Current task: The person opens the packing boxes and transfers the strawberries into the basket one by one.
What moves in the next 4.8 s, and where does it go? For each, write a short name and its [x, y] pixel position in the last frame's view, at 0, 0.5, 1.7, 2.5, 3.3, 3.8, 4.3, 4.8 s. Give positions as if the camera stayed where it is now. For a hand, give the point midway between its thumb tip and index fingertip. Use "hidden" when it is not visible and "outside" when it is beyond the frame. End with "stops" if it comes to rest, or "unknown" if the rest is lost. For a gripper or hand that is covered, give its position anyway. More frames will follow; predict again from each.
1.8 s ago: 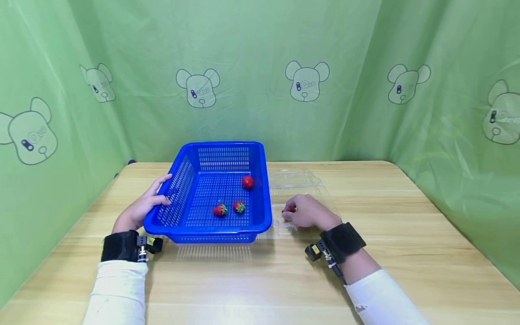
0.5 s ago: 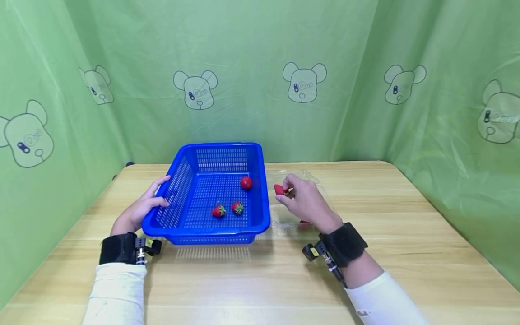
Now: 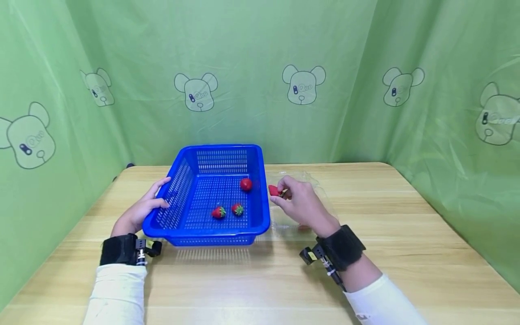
red strawberry: [275, 190] [267, 193] [243, 240] stops
red strawberry: [303, 227] [303, 227] [303, 227] [303, 227] [297, 222] [299, 220] [302, 215] [296, 204]
right hand: [287, 196] [280, 197] [277, 194] [305, 207] [312, 222] [310, 220] [309, 210] [305, 200]

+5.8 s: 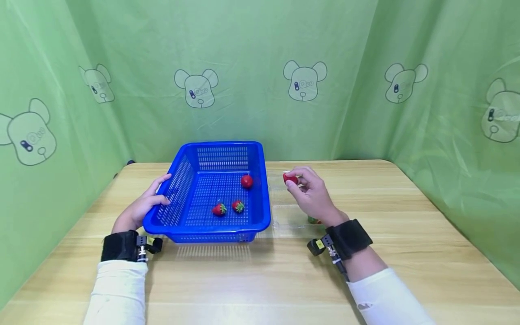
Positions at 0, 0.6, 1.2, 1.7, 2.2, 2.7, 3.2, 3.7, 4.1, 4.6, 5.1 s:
red strawberry: [290, 180] [277, 184] [259, 192] [255, 196] [250, 199] [229, 216] stops
right hand: [300, 180] [286, 184] [274, 196] [269, 200] [267, 201] [267, 200] [287, 199] [310, 180] [321, 200] [321, 215] [324, 215]

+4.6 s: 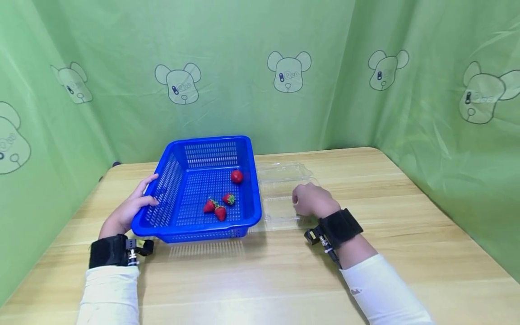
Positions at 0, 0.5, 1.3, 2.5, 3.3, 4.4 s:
red strawberry: hidden hidden [295, 200] [285, 191] [278, 191] [263, 188]
right hand: [312, 206] [314, 206] [308, 198] [294, 188] [287, 188] [273, 186]

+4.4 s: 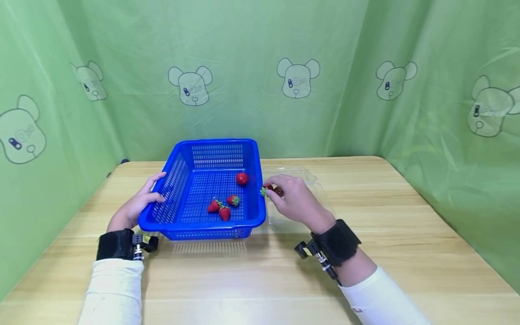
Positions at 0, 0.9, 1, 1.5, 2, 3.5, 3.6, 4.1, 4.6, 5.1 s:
red strawberry: [267, 190] [258, 191] [253, 194] [191, 235] stops
right hand: [278, 189] [270, 191] [270, 192] [286, 188] [319, 208] [315, 202] [315, 201] [311, 197] [306, 194] [300, 192]

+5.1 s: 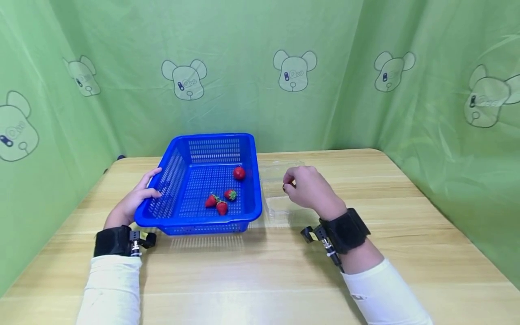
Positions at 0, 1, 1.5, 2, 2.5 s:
red strawberry: [288, 186] [269, 182] [254, 188] [227, 201] [227, 201]
right hand: [297, 186] [278, 183] [264, 190] [275, 192] [294, 201]

